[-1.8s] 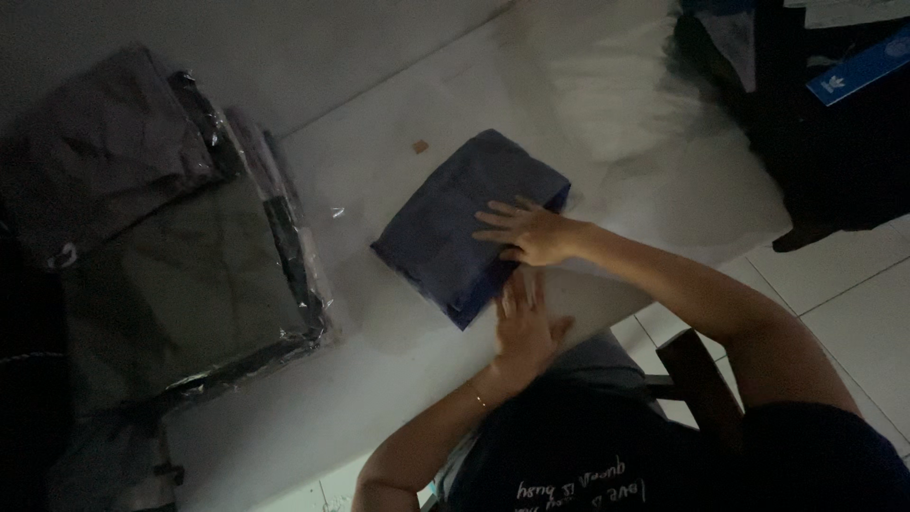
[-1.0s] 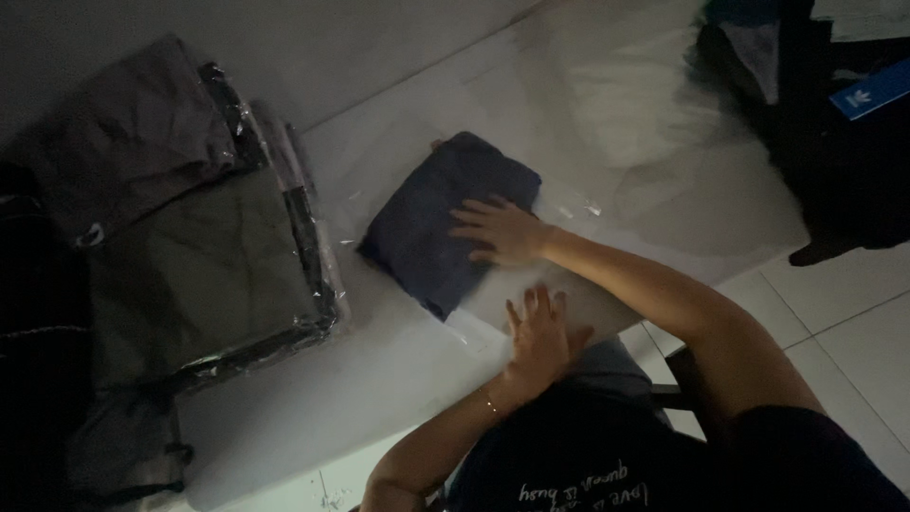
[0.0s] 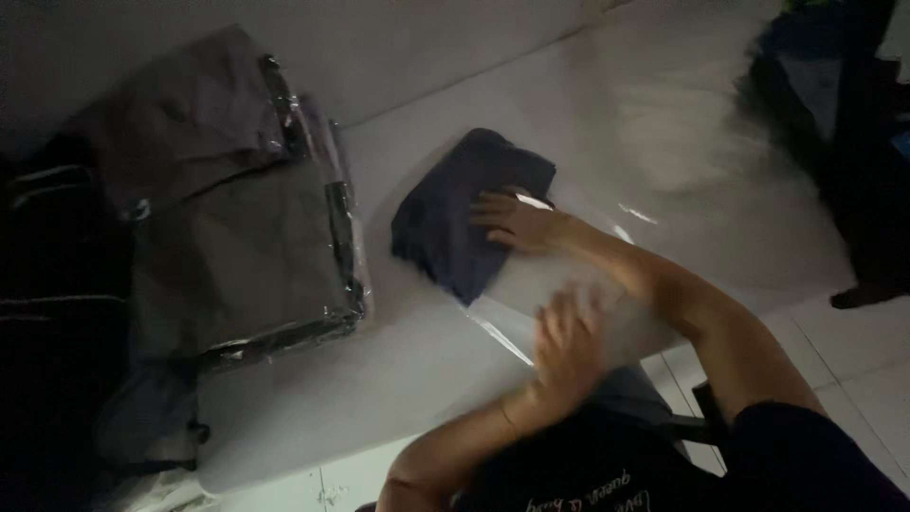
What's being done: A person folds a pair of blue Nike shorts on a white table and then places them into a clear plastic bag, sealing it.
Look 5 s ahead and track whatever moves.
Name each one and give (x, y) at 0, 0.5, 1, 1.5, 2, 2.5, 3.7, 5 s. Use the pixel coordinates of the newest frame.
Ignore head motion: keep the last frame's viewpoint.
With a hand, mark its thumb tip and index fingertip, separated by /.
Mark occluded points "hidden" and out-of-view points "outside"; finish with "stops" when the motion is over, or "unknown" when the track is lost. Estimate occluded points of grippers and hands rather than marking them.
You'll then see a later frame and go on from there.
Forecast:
folded blue shorts: (469, 213) (469, 212) (477, 216) (480, 209) (484, 209) (483, 213) (488, 214) (491, 210)
left hand: (605, 311)/(594, 289) (562, 301)/(558, 261) (576, 300)/(575, 273) (579, 291)/(584, 272) (580, 299)/(592, 280) (581, 297)/(591, 281) (597, 313)/(600, 292) (482, 258)/(457, 237)
right hand: (487, 240)/(468, 223) (459, 195)/(485, 179) (444, 237)/(438, 214) (402, 244)/(393, 238) (421, 246)/(398, 223) (423, 244)/(413, 227) (480, 300)/(456, 288) (497, 247)/(506, 205)

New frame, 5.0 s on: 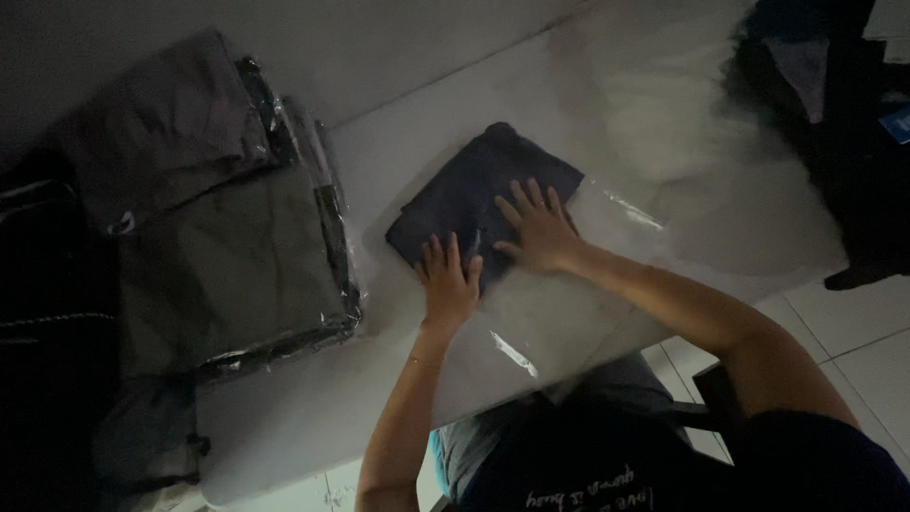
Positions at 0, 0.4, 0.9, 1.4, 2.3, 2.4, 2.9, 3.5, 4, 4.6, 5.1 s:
folded blue shorts: (485, 208) (488, 212) (500, 224) (494, 224) (488, 226) (488, 227) (479, 241) (476, 239) (505, 218) (480, 207) (479, 215)
clear plastic bag: (526, 253) (532, 250) (555, 239) (550, 235) (543, 230) (543, 232) (534, 247) (529, 252) (546, 276) (515, 263) (513, 263)
left hand: (478, 257)/(451, 236) (418, 211)/(397, 218) (445, 240)/(431, 260) (442, 245)/(420, 247) (534, 229)/(510, 197) (534, 231)/(507, 199) (477, 178)/(464, 171) (559, 220)/(530, 186) (517, 287)/(531, 258) (406, 293)/(436, 283) (406, 294)/(427, 277)
right hand: (493, 244)/(499, 202) (500, 244)/(503, 201) (572, 251)/(549, 215) (562, 247)/(545, 210) (531, 212)/(526, 181) (533, 211)/(525, 180) (540, 232)/(539, 192) (648, 254)/(623, 237) (604, 203)/(577, 201) (598, 199)/(562, 203) (587, 216)/(584, 223)

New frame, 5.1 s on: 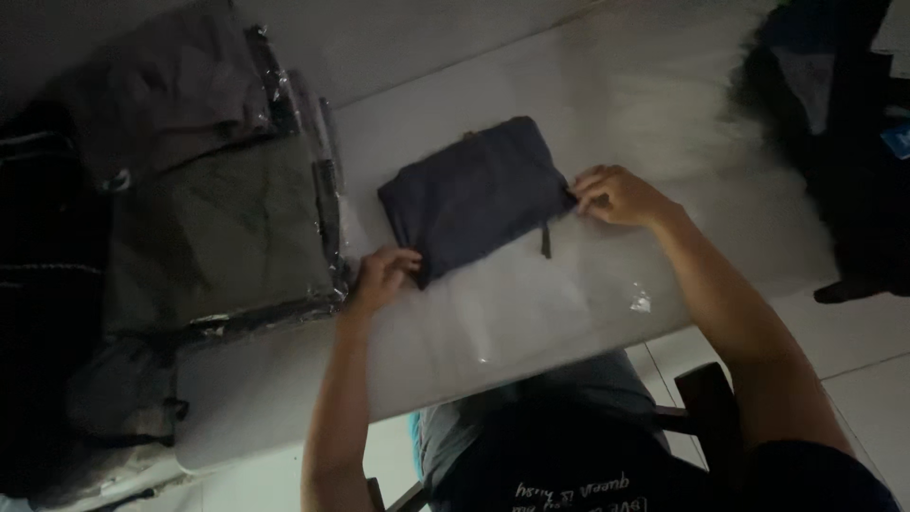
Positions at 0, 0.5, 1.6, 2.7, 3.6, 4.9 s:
folded blue shorts: (475, 199) (481, 204) (487, 202) (474, 178) stops
clear plastic bag: (505, 250) (503, 256) (512, 254) (496, 233) stops
left hand: (396, 273)/(419, 258) (393, 191)/(388, 199) (399, 196)/(389, 205) (445, 250)/(392, 225) (436, 247)/(394, 229) (425, 293)/(431, 281)
right hand: (583, 208)/(579, 215) (530, 176)/(553, 159) (537, 170)/(553, 149) (544, 206)/(564, 167) (542, 202)/(564, 170) (587, 226)/(572, 220)

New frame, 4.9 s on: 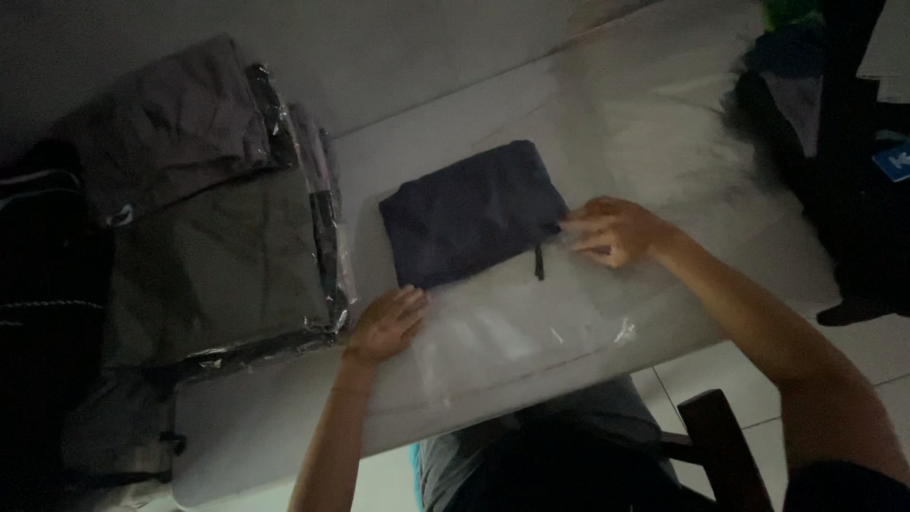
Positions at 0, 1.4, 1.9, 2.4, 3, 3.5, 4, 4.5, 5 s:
folded blue shorts: (472, 213) (475, 220) (476, 220) (472, 214) (478, 220) (475, 220) (481, 229) (502, 258) (489, 258)
clear plastic bag: (495, 267) (474, 223) (474, 221) (470, 216) (477, 222) (475, 222) (481, 229) (502, 258) (489, 258)
left hand: (423, 322)/(429, 310) (392, 256)/(394, 266) (390, 260)/(376, 258) (445, 275)/(441, 251) (416, 298)/(412, 259) (421, 295)/(411, 255) (395, 262)/(385, 250) (428, 257)/(385, 250) (442, 254)/(414, 225)
right hand: (583, 255)/(568, 249) (565, 198)/(567, 209) (565, 201)/(570, 204) (540, 214)/(536, 199) (571, 249)/(552, 222) (564, 247)/(548, 221) (567, 189)/(565, 193) (563, 172)/(567, 188) (520, 224)/(526, 185)

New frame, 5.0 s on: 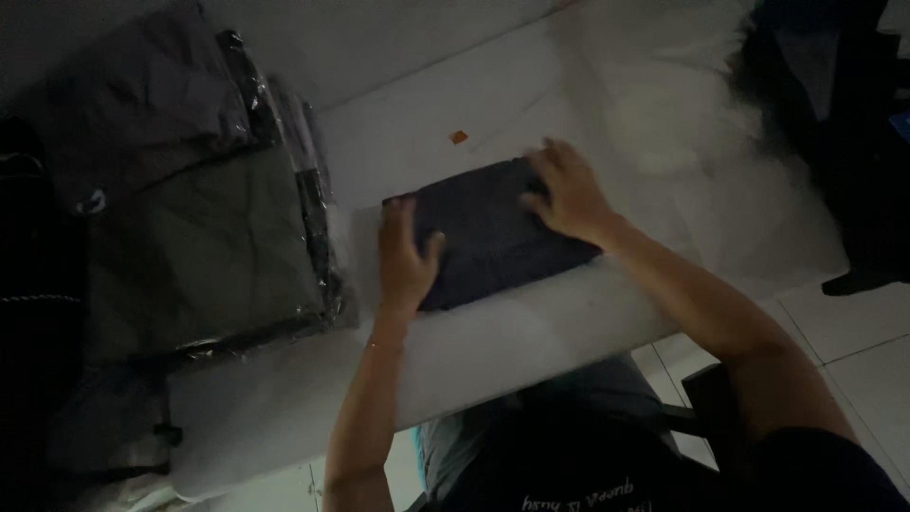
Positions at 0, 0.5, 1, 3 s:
folded blue shorts: (491, 233) (487, 230) (488, 231) (376, 190)
clear plastic bag: (491, 233) (487, 230) (488, 231) (376, 190)
left hand: (441, 231)/(410, 200) (463, 244)/(439, 211) (462, 243)/(441, 213) (238, 247)/(228, 229)
right hand: (522, 197)/(528, 155) (506, 213)/(508, 174) (507, 216)/(509, 182) (466, 167)/(453, 126)

